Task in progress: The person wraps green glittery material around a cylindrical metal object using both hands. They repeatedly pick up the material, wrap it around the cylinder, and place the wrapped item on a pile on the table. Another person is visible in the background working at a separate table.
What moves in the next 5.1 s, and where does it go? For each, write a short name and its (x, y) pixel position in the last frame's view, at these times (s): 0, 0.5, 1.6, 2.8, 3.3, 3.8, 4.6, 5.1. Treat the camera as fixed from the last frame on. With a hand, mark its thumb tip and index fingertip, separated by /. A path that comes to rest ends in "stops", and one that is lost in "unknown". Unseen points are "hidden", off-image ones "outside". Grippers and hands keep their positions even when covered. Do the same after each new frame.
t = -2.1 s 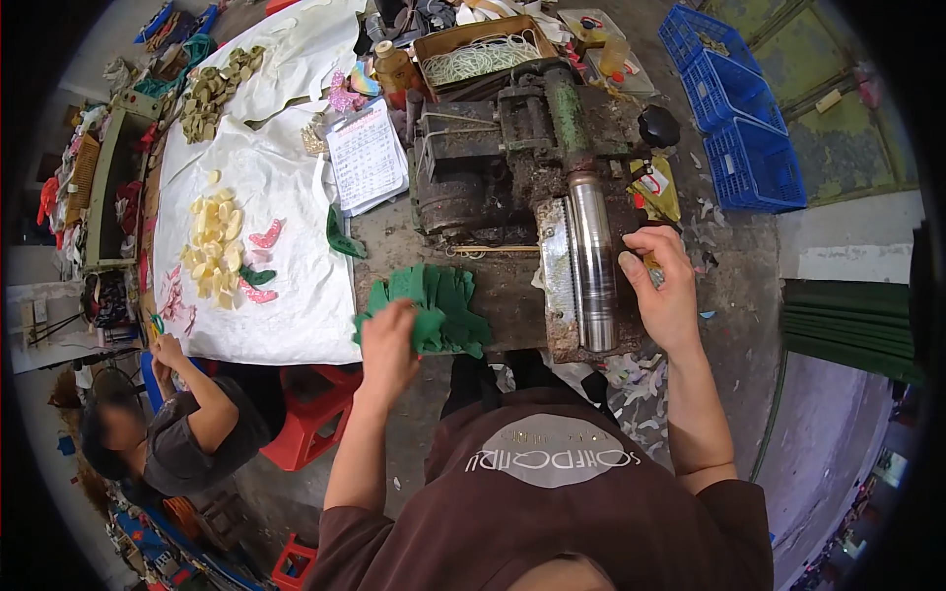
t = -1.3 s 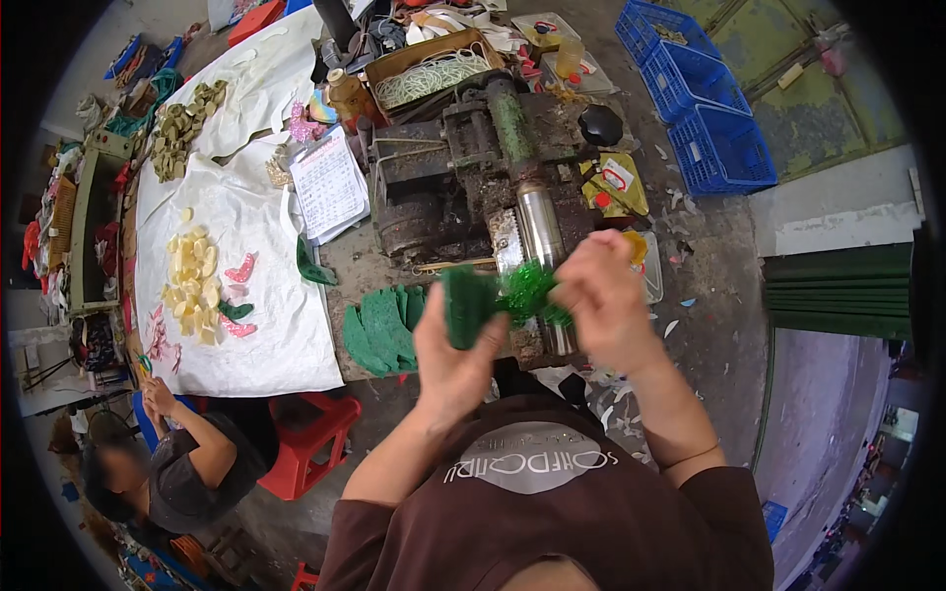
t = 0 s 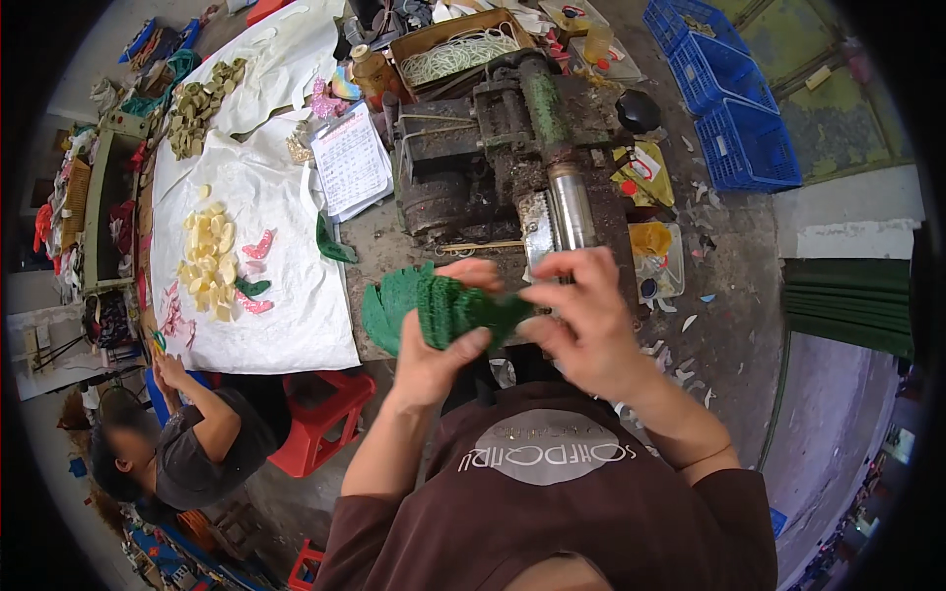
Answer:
stack of green glitter fabric pieces: (446, 310) (472, 281) (442, 316) (398, 309) (468, 312) (464, 285) (432, 339) (480, 295)
green glitter fabric piece: (504, 315) (638, 242) hidden hidden hidden hidden hidden hidden
green glitter fabric piece: hidden hidden hidden hidden (519, 318) (636, 242) hidden hidden
left hand: (493, 334)/(488, 281) (499, 302)/(492, 270) (480, 339)/(474, 290) (401, 322)/(396, 288) (510, 331)/(509, 268) (490, 303)/(477, 264) (412, 356)/(425, 324) (532, 315)/(522, 266)
right hand: (532, 320)/(536, 301) (653, 244)/(655, 239) (565, 309)/(568, 287) (623, 250)/(628, 237) (525, 317)/(529, 297) (651, 242)/(652, 237) (600, 269)/(604, 251) (535, 302)/(539, 294)

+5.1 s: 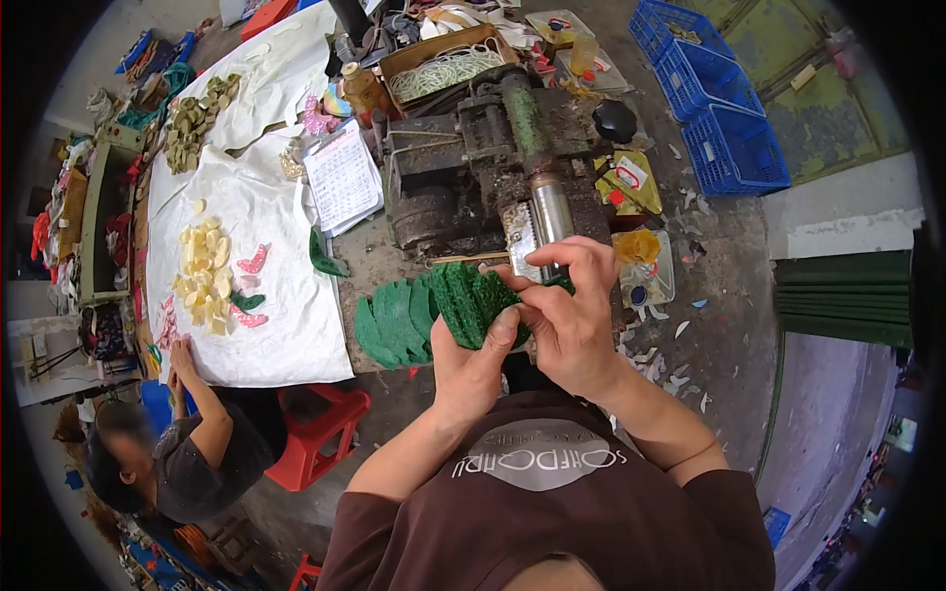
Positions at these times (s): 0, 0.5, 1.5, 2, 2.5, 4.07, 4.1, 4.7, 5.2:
stack of green glitter fabric pieces: (466, 303) (480, 297) (444, 316) (454, 290) (406, 308) (530, 319) (540, 322) (400, 354) (442, 291)
green glitter fabric piece: (510, 300) (611, 250) hidden hidden hidden hidden hidden hidden hidden
green glitter fabric piece: hidden hidden (489, 315) (614, 241) (468, 285) hidden hidden hidden hidden
left hand: (516, 320)/(506, 274) (499, 319)/(490, 274) (485, 334)/(494, 284) (483, 309)/(469, 269) (415, 320)/(412, 289) (516, 337)/(525, 289) (526, 340)/(538, 292) (382, 376)/(394, 347) (497, 302)/(471, 261)
right hand: (519, 309)/(523, 301) (629, 253)/(632, 250) (490, 335)/(492, 310) (634, 242)/(637, 241) (599, 257)/(605, 237) (603, 260)/(602, 262) (591, 266)/(589, 267) (595, 249)/(600, 228) (552, 276)/(561, 271)

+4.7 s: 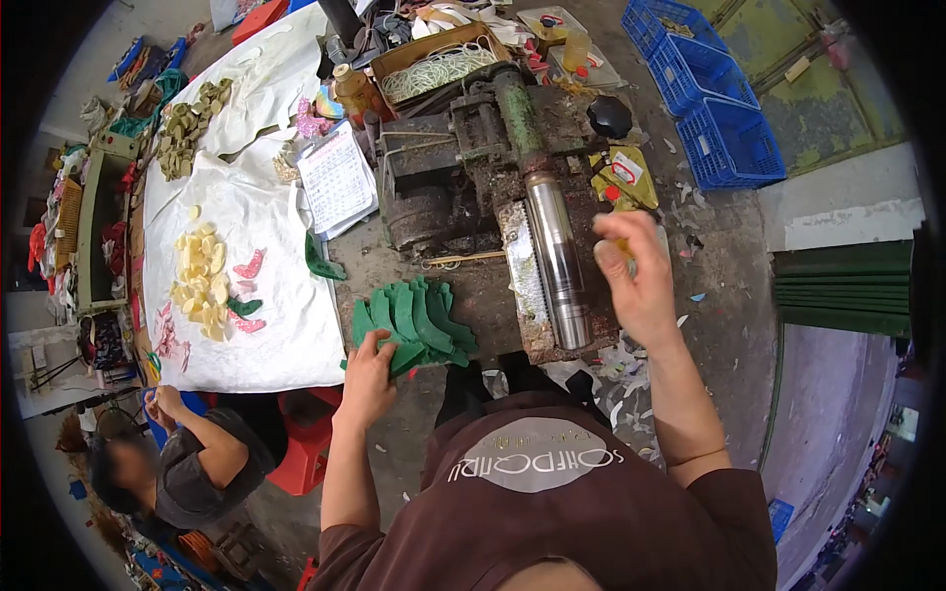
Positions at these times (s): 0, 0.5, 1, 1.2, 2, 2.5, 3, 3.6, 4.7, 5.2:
stack of green glitter fabric pieces: (399, 355) (439, 292) (513, 308) (371, 313) (473, 310) (527, 321) (356, 326) (460, 306) (381, 360) (464, 309)
green glitter fabric piece: hidden (544, 274) (581, 284) (427, 289) hidden hidden hidden hidden hidden hidden
green glitter fabric piece: hidden hidden hidden hidden (540, 283) (595, 274) (375, 294) hidden hidden hidden
left hand: (381, 378)/(393, 348) (495, 302)/(468, 261) (514, 331)/(514, 290) (390, 322)/(381, 295) (512, 334)/(492, 260) (516, 341)/(527, 285) (361, 345)/(349, 311) (497, 327)/(500, 265) (373, 375)/(379, 346) (498, 335)/(502, 269)
right hand: (593, 247)/(598, 226) (550, 276)/(559, 270) (585, 261)/(586, 244) (585, 257)/(588, 239) (509, 308)/(519, 302) (608, 270)/(604, 269) (596, 248)/(602, 233) (496, 313)/(502, 299) (599, 254)/(604, 239) (497, 314)/(506, 302)

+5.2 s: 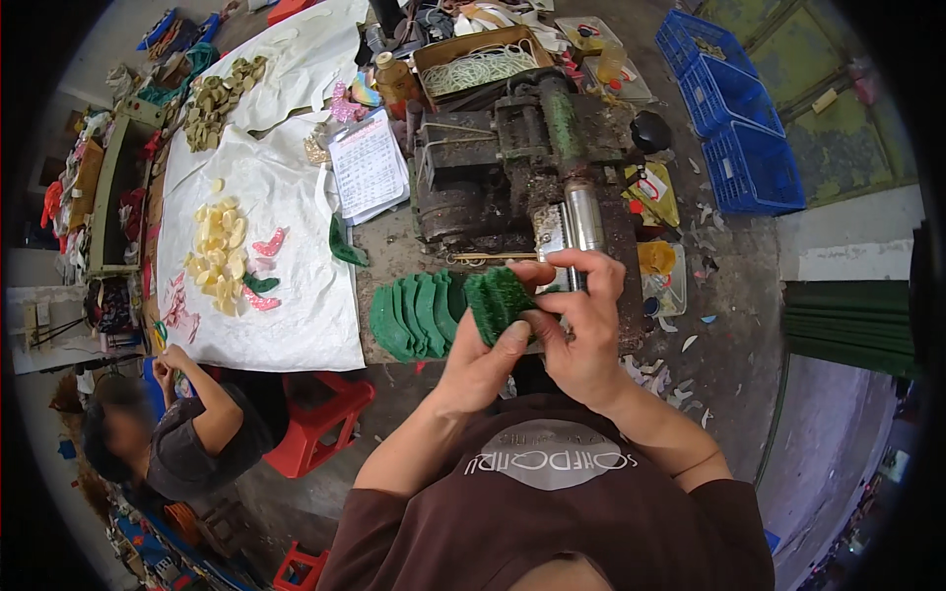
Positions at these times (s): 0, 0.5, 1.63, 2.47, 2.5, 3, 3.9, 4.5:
stack of green glitter fabric pieces: (498, 303) (557, 315) (533, 293) (398, 315) (368, 324) (501, 294) (561, 320) (425, 355)
green glitter fabric piece: (529, 303) (623, 281) hidden hidden hidden hidden hidden hidden
green glitter fabric piece: hidden hidden (578, 288) (423, 278) (423, 278) hidden hidden hidden
green glitter fabric piece: hidden hidden hidden hidden hidden (527, 293) (610, 294) hidden
left hand: (531, 331)/(536, 268) (538, 334)/(553, 279) (551, 306)/(540, 260) (412, 338)/(417, 303) (403, 345)/(412, 311) (529, 314)/(535, 253) (543, 340)/(558, 287) (408, 367)/(421, 339)
right hand: (527, 312)/(538, 300) (632, 277)/(632, 273) (564, 294)/(577, 292) (630, 259)/(631, 241) (627, 259)/(629, 242) (531, 304)/(542, 287) (619, 277)/(614, 269) (626, 255)/(630, 239)

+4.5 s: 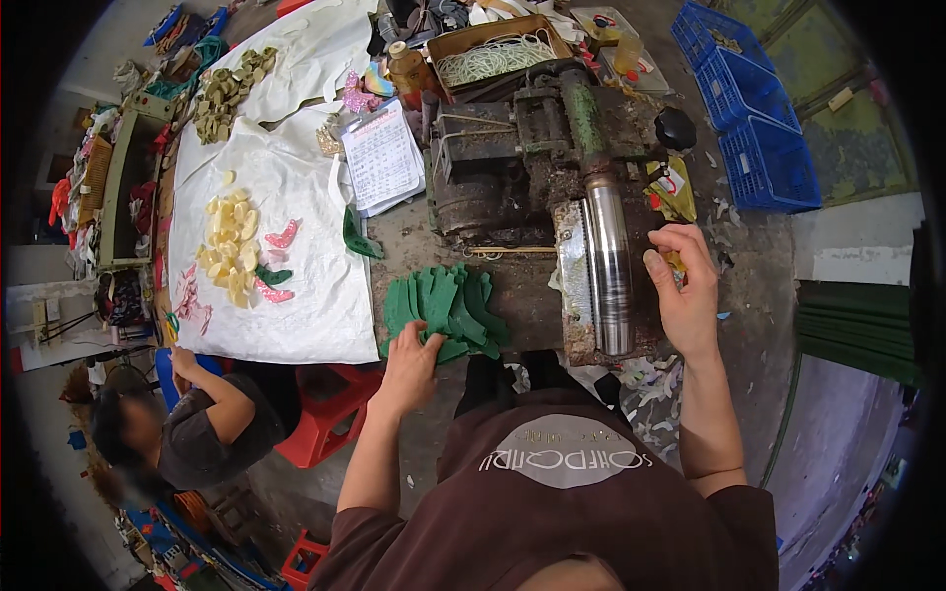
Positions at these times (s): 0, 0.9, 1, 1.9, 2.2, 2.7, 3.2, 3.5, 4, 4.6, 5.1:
stack of green glitter fabric pieces: (440, 349) (578, 317) (587, 311) (534, 299) (506, 269) (519, 297) (430, 322) (519, 297) (586, 317) (447, 346) (542, 304)
green glitter fabric piece: hidden (640, 287) (582, 269) hidden hidden hidden hidden hidden hidden hidden hidden
green glitter fabric piece: hidden hidden hidden hidden (665, 249) (568, 296) hidden hidden hidden hidden hidden
left hand: (422, 361)/(436, 333) (565, 335)/(576, 285) (572, 334)/(583, 283) (559, 316)/(566, 263) (524, 286)/(513, 257) (513, 316)/(515, 282) (433, 345)/(435, 316) (541, 313)/(560, 265) (574, 336)/(584, 286) (424, 359)/(435, 335) (572, 313)/(560, 268)
right hand: (648, 255)/(652, 239) (644, 281)/(642, 276) (644, 263)/(640, 253) (553, 313)/(560, 296) (672, 256)/(680, 252) (644, 262)/(648, 249) (641, 265)/(645, 253) (544, 314)/(553, 292) (636, 283)/(634, 278) (615, 279)/(619, 259) (563, 314)/(569, 303)

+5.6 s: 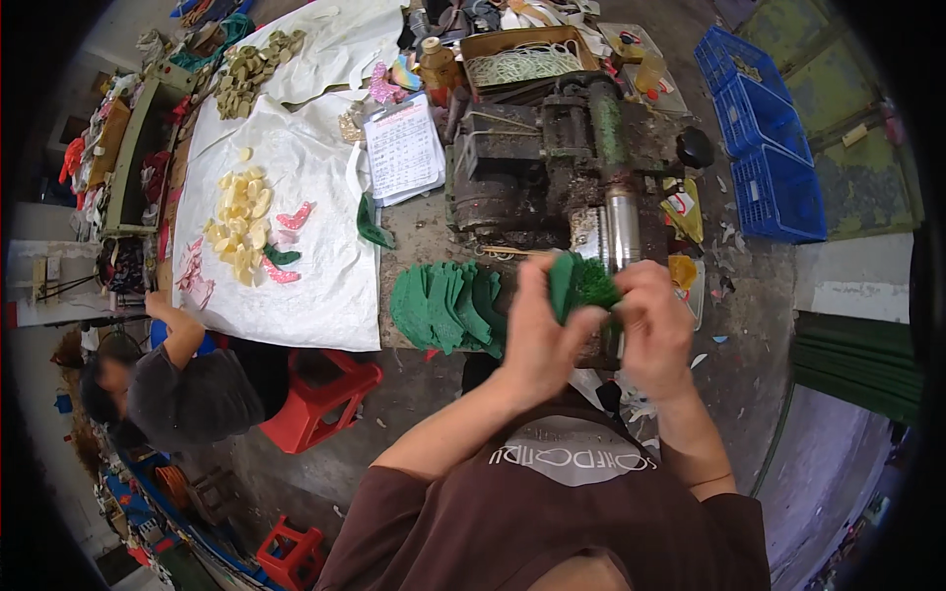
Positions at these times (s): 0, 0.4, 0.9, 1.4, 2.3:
stack of green glitter fabric pieces: (566, 285) (591, 320) (390, 321) (527, 318) (572, 298)
green glitter fabric piece: (597, 287) (640, 299) hidden hidden hidden
left hand: (591, 305)/(558, 261) (578, 335)/(594, 291) (411, 336)/(421, 310) (554, 326)/(565, 288) (569, 316)/(578, 284)
right hand: (615, 305)/(628, 302) (644, 285)/(643, 280) (669, 262)/(673, 249) (555, 335)/(556, 310) (685, 256)/(686, 243)

